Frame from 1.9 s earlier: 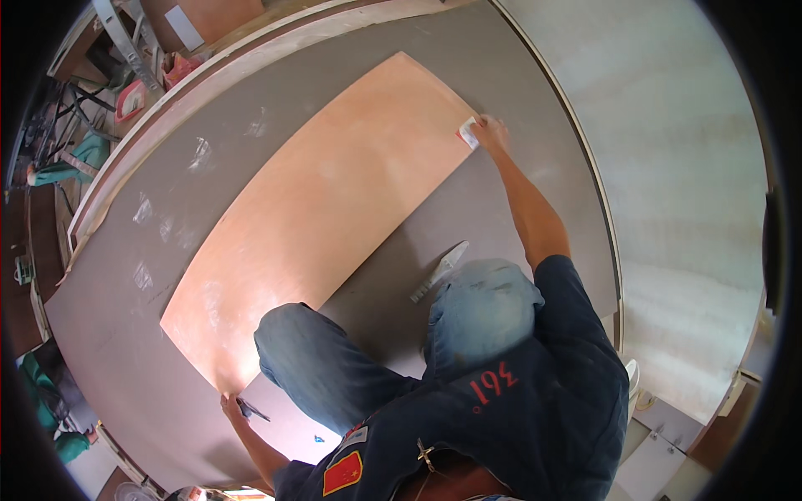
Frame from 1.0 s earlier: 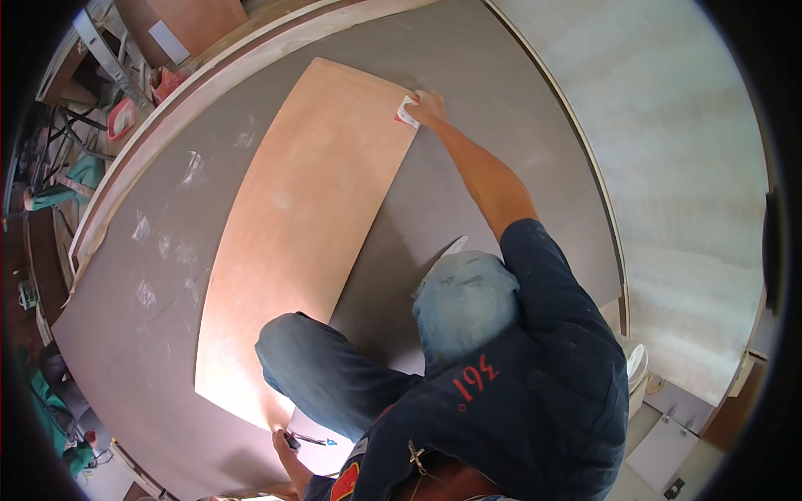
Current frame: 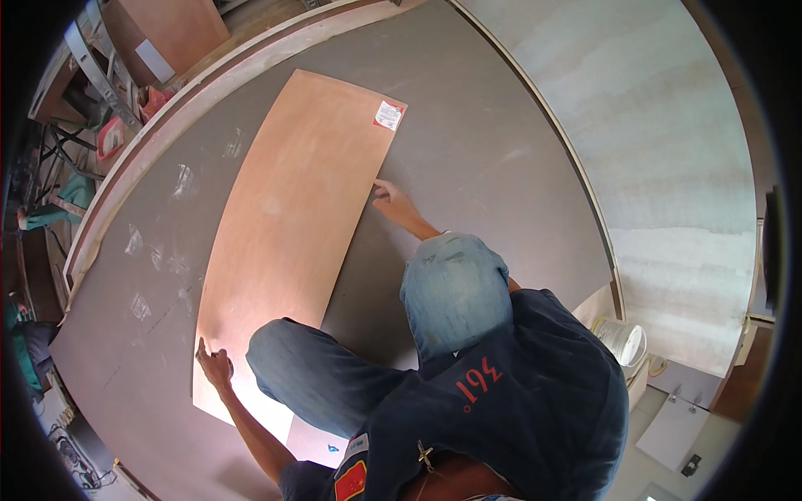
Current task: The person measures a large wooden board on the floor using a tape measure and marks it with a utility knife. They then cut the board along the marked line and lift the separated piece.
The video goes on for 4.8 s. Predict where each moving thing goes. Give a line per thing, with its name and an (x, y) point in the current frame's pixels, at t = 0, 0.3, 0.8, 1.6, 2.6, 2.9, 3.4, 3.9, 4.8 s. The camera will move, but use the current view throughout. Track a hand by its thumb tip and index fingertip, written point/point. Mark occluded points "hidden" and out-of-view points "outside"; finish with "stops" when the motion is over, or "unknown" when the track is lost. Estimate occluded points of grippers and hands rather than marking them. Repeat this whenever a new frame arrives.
black tape measure with strap: (228, 366) (231, 349) hidden hidden hidden hidden hidden hidden hidden
left hand: (219, 353)/(200, 338) (224, 335)/(207, 318) (241, 327)/(224, 313) (246, 332)/(227, 316) stops

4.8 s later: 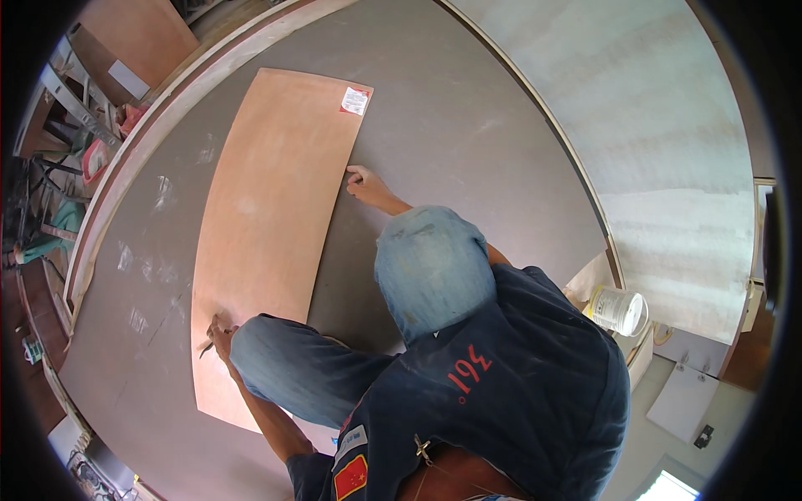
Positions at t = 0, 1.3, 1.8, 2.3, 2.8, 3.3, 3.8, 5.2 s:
black tape measure with strap: hidden (314, 233) (303, 245) (295, 251) (279, 272) stops
left hand: (234, 329)/(213, 316) (328, 239)/(322, 225) (314, 245)/(307, 237) (323, 234)/(314, 223) (307, 263)/(310, 230) (304, 261)/(307, 230) stops
right hand: (350, 188)/(349, 169) (230, 146)/(217, 142) (295, 186)/(285, 175) (299, 178)/(309, 174) (299, 199)/(298, 194) (295, 195)/(294, 192) stops

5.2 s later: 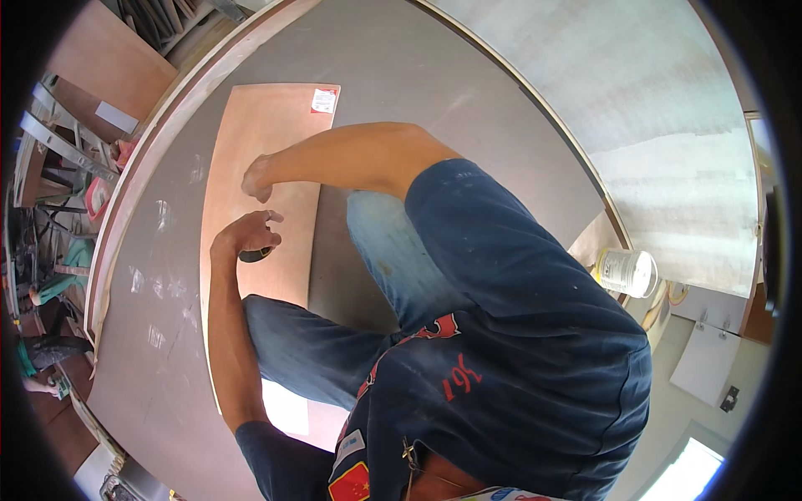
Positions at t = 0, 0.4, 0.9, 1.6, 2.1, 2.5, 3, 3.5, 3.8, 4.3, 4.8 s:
large wooden board: (261, 207) (261, 207) (261, 207) (261, 207) (261, 207) (261, 207) (261, 207) (257, 272) (258, 275) (241, 261) (185, 258)
black tape measure with strap: (254, 253) (259, 249) (262, 248) (258, 230) (258, 232) (256, 277) (339, 391) (341, 413) (334, 413) (320, 456) (231, 467)
left hand: (274, 244)/(276, 220) (275, 242)/(278, 218) (277, 240)/(281, 214) (263, 199)/(240, 192) (263, 197)/(254, 185) (272, 251)/(265, 229) (316, 381)/(305, 385) (320, 412)/(312, 419) (317, 415)/(314, 417) (299, 464)/(301, 458) (206, 469)/(213, 470)
right hand: (267, 194)/(266, 192) (269, 192)/(269, 190) (272, 192)/(271, 189) (251, 193)/(251, 194) (245, 201)/(248, 205) (301, 209)/(305, 204) (337, 163)/(335, 148) (354, 87)/(355, 72) (353, 82)/(353, 73) (337, 26)/(335, 31) (228, 19)/(228, 19)

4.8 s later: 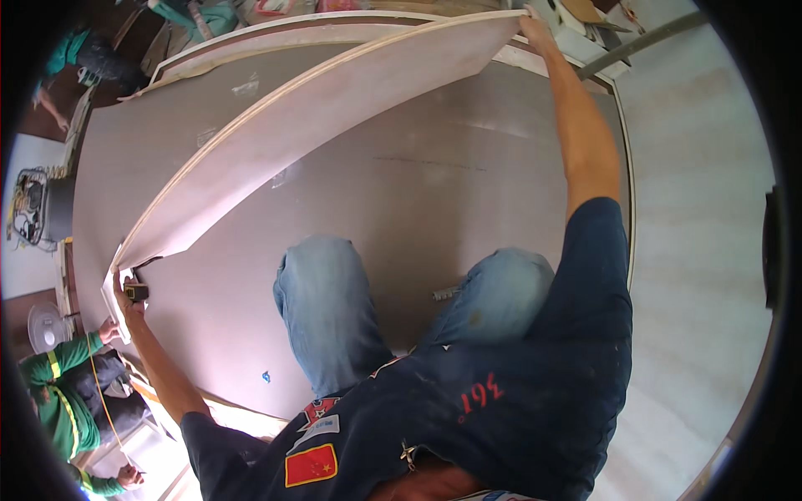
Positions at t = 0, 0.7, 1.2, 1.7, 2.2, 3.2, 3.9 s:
large wooden board: (301, 121) (335, 105) (333, 103) (337, 105) (341, 102) (392, 162) (403, 196)
black tape measure with strap: (137, 292) (131, 288) (130, 292) (132, 288) (130, 290) (190, 343) (228, 355)
left hand: (116, 270)/(121, 277) (109, 267)/(119, 275) (111, 267)/(119, 268) (115, 268)/(122, 271) (120, 268)/(125, 272) (183, 316)/(187, 322) (219, 329)/(222, 337)
right hand: (512, 13)/(509, 13) (512, 20)/(517, 9) (509, 21)/(517, 1) (512, 22)/(521, 1) (511, 25)/(521, 3) (554, 97)/(555, 92) (525, 165)/(529, 164)

